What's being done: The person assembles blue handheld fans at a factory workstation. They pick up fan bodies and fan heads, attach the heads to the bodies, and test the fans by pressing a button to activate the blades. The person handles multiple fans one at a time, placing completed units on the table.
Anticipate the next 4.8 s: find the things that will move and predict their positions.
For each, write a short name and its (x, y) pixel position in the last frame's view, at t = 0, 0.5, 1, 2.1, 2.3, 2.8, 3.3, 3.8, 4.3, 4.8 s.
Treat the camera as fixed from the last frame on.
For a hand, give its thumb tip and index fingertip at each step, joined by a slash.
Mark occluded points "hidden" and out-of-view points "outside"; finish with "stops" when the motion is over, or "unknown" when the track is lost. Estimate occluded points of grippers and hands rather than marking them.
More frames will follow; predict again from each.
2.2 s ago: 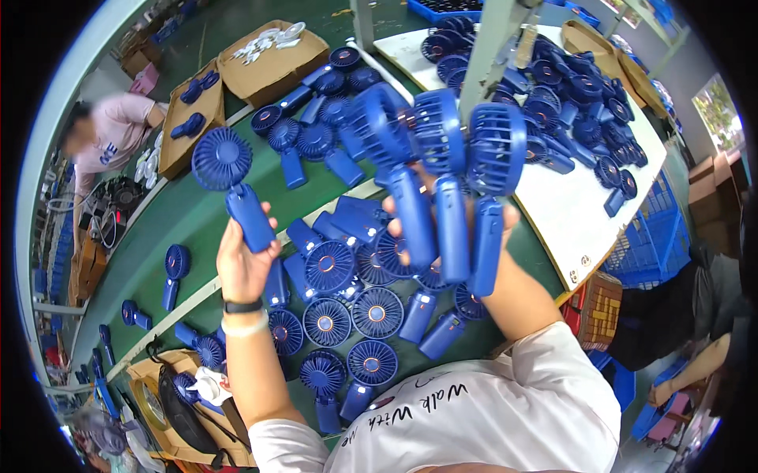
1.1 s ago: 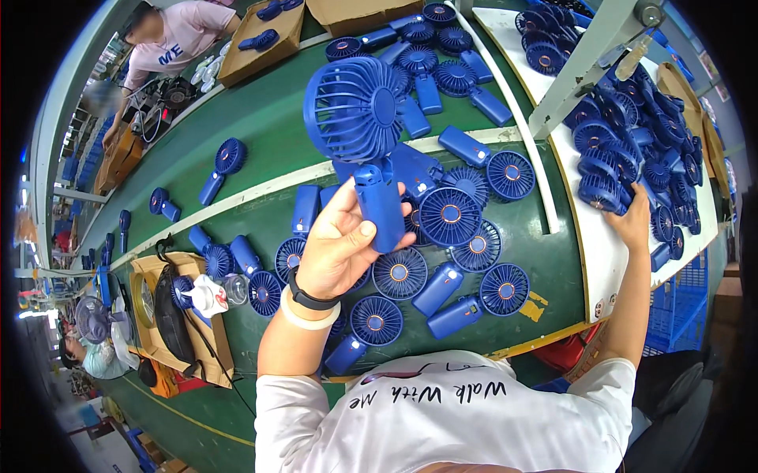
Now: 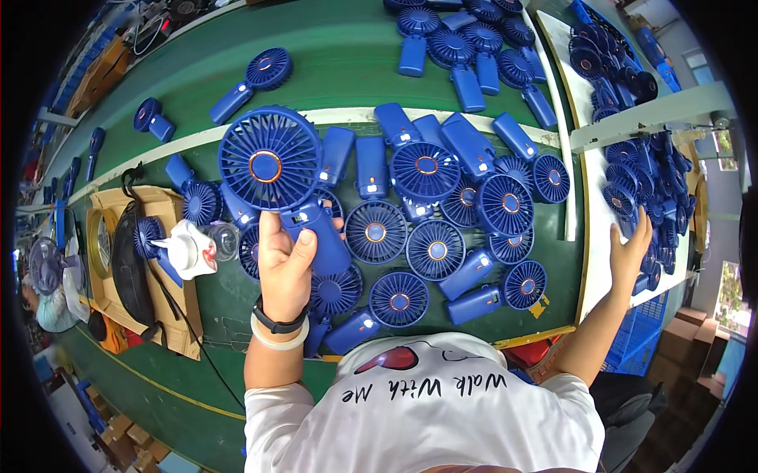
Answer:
blue handheld fan: (288, 192) (306, 199) (305, 193) (274, 213) (273, 204) (284, 209) (289, 210) (262, 219) (265, 228) (280, 219)
blue handheld fan: (416, 156) (416, 156) (386, 187) (356, 164) (368, 156) (357, 164) (337, 174) (271, 194) (277, 198) (282, 197)
blue handheld fan: (255, 80) (255, 80) (255, 80) (255, 80) (255, 80) (255, 80) (255, 80) (255, 80) (330, 49) (300, 109)
left hand: (310, 228)/(303, 203) (308, 240)/(299, 203) (301, 232)/(293, 199) (312, 271)/(306, 235) (309, 262)/(307, 206) (318, 272)/(318, 194) (316, 280)/(319, 194) (278, 286)/(289, 203) (282, 299)/(304, 215) (289, 295)/(309, 209)
right hand: (617, 226)/(641, 205) (452, 207)/(438, 148) (430, 163)/(387, 148) (383, 195)/(364, 174) (372, 191)/(373, 158) (360, 204)/(360, 159) (339, 215)/(346, 170) (336, 92)/(337, 80) (348, 81)/(360, 56) (359, 141)/(366, 108)

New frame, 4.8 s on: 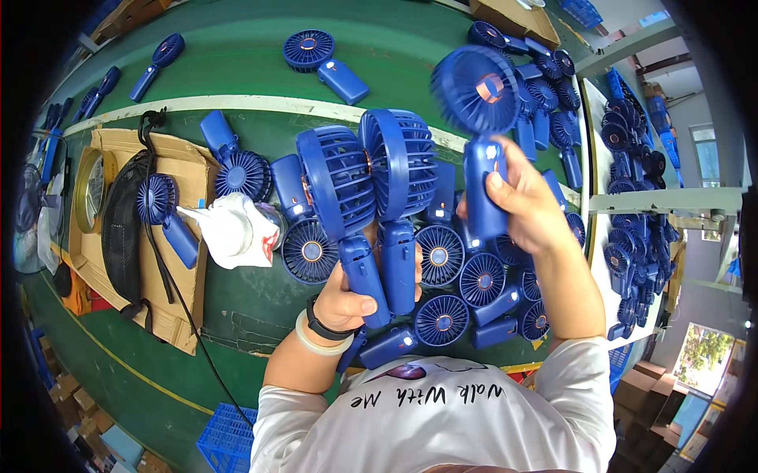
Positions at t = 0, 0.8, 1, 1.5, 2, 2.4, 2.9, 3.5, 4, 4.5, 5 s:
blue handheld fan: (348, 220) (345, 215) (345, 220) (451, 180) (533, 233) (601, 247) (609, 292) stops
blue handheld fan: (398, 203) (399, 198) (394, 198) (490, 232) (585, 266) (629, 278) (609, 304) stops
blue handheld fan: (480, 132) (487, 193) (488, 192) (495, 280) (592, 280) (620, 293) (591, 316) (605, 318) stops
blue handheld fan: (323, 64) (323, 64) (323, 64) (323, 64) (323, 64) (323, 64) (391, 73) (423, 118) (467, 144) (461, 144) (482, 163)
blue handheld fan: (492, 75) (492, 75) (492, 75) (492, 75) (492, 75) (492, 75) (492, 75) (492, 75) (493, 75) (474, 73) (561, 143)
left hand: (377, 308)/(397, 219) (383, 296)/(397, 219) (397, 297)/(397, 218) (461, 330)/(462, 267) (497, 346)/(529, 291) (514, 255)/(530, 193) (429, 102)/(413, 80) (474, 185)/(460, 149) (455, 192)/(463, 161) (471, 218)/(450, 165) (453, 217)/(477, 180)
right hand: (486, 175)/(474, 139) (471, 224)/(476, 187) (471, 225)/(476, 187) (454, 336)/(439, 257) (595, 301)/(549, 258) (613, 325)/(595, 273) (585, 334)/(607, 313) (619, 337)/(634, 328) (489, 93)/(495, 86) (474, 83)/(479, 79) (584, 208)/(552, 152)

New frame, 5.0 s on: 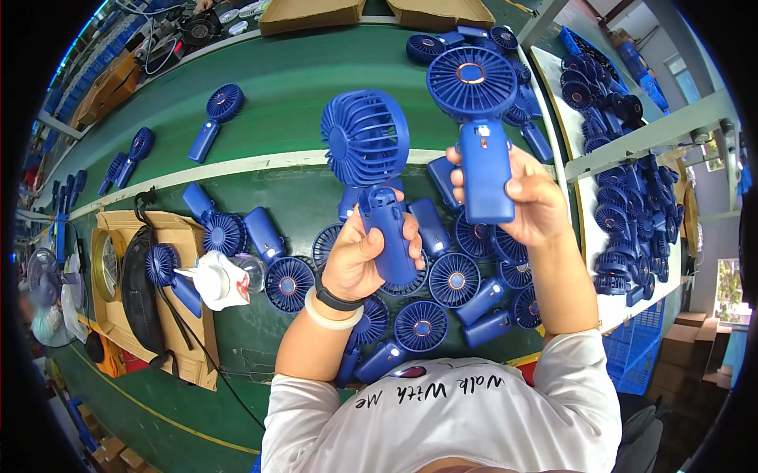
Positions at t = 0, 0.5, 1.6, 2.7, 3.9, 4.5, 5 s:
blue handheld fan: (374, 180) (373, 179) (432, 0) stops
blue handheld fan: (478, 125) (491, 153) (508, 172) (394, 184) (347, 208) (346, 213) (343, 207)
blue handheld fan: (463, 101) (463, 101) (463, 101) (460, 103) (474, 161) (469, 172) (392, 190)
left hand: (370, 234)/(398, 191) (374, 221)/(390, 187) (439, 169)/(431, 145) (366, 228)/(389, 190) (415, 272)/(403, 229) (421, 277)/(405, 204) (400, 279)/(401, 195)
right hand: (509, 184)/(467, 139) (516, 220)/(478, 159) (510, 207)/(504, 172) (458, 129)/(476, 116) (470, 202)/(476, 161) (461, 207)/(469, 166) (417, 259)/(429, 196)

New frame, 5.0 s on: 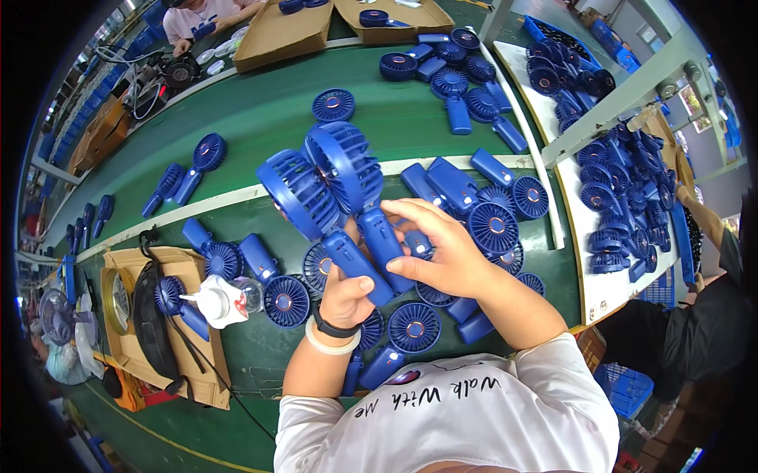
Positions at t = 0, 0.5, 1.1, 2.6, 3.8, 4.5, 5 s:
blue handheld fan: (320, 222) (298, 243) (292, 251) (312, 235) (352, 161) (406, 194) (415, 196)
blue handheld fan: (360, 201) (330, 204) (327, 209) (350, 204) (378, 197) (455, 193) (465, 199)
blue handheld fan: (330, 112) (330, 112) (365, 111) (420, 174) (408, 241) (496, 203) (511, 211)
left hand: (374, 279)/(371, 205) (365, 285)/(351, 211) (348, 291)/(351, 206) (368, 295)/(378, 225) (430, 294)/(425, 250) (474, 321)/(398, 222) (485, 296)/(433, 226)
right hand: (390, 260)/(392, 201) (385, 179)/(400, 173) (346, 146)/(354, 127) (417, 211)/(413, 171) (395, 303)/(386, 221) (523, 250)/(434, 210) (550, 259)/(471, 220)

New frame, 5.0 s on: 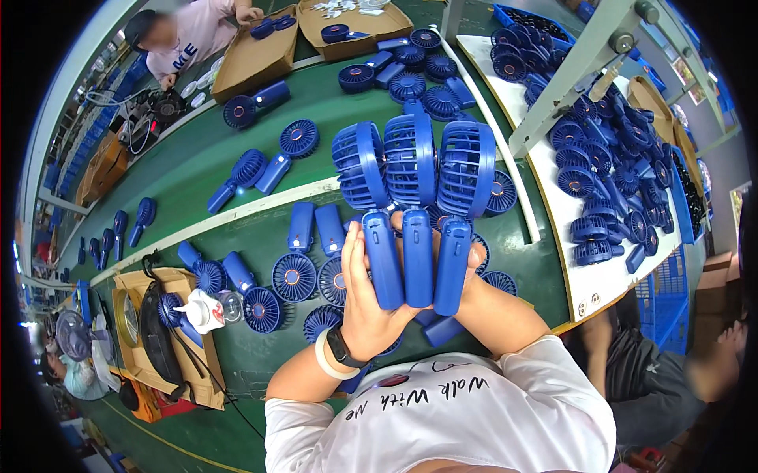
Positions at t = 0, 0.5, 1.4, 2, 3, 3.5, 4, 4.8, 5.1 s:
blue handheld fan: (370, 203) (542, 171) (587, 192) hidden hidden hidden hidden hidden hidden
blue handheld fan: (413, 201) (569, 179) (600, 213) hidden hidden hidden hidden hidden hidden
blue handheld fan: (461, 208) (590, 204) (598, 233) hidden hidden hidden hidden hidden hidden
blue handheld fan: (291, 150) (291, 150) (339, 153) (305, 168) (99, 291) (120, 350) (133, 352) (136, 357) (139, 347)
left hand: (432, 297)/(358, 233) (331, 191)/(311, 154) (310, 177)/(347, 168) (269, 213)/(308, 188) (102, 296)/(107, 287) (137, 360)/(127, 363) (147, 364)/(138, 367) (150, 365)/(143, 369) (153, 360)/(143, 363)
right hand: (488, 256)/(393, 223) (605, 231)/(552, 181) (628, 165)/(637, 165) (423, 185)/(409, 165) (440, 189)/(431, 173) (369, 237)/(347, 226) (428, 207)/(411, 192) (444, 207)/(433, 192) (441, 204)/(428, 190)

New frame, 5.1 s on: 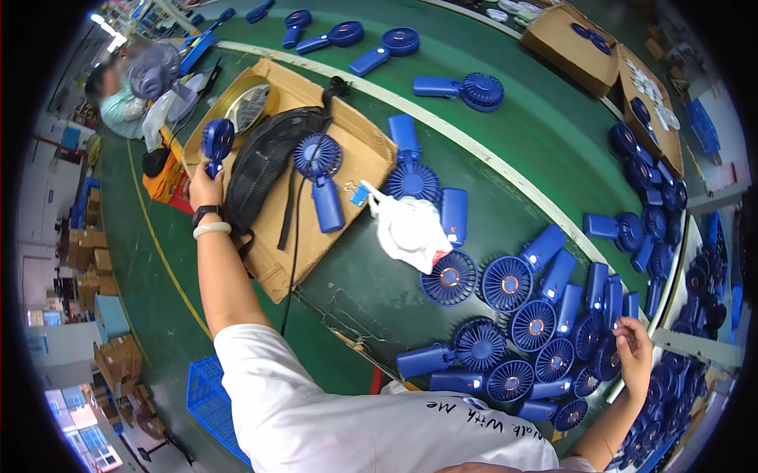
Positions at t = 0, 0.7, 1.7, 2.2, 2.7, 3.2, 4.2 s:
blue handheld fan: (217, 144) (202, 168) (220, 174) stops
blue handheld fan: (617, 229) (617, 229) (676, 309) (656, 324) (630, 309) (609, 316) (617, 263)
blue handheld fan: (321, 175) (321, 175) (321, 175) (323, 166) (328, 184) (337, 175) (507, 207)
left hand: (221, 170)/(206, 163) (197, 162)/(188, 157) (301, 176)/(284, 179) (312, 197)/(299, 165) (336, 226)/(320, 199) (335, 210)/(329, 188) (597, 307)/(604, 278)
right hand: (619, 339)/(621, 321) (637, 258)/(641, 242) (659, 336)/(693, 306) (639, 352)/(674, 315) (621, 342)/(656, 300) (604, 344)/(648, 302) (645, 247)/(643, 243)

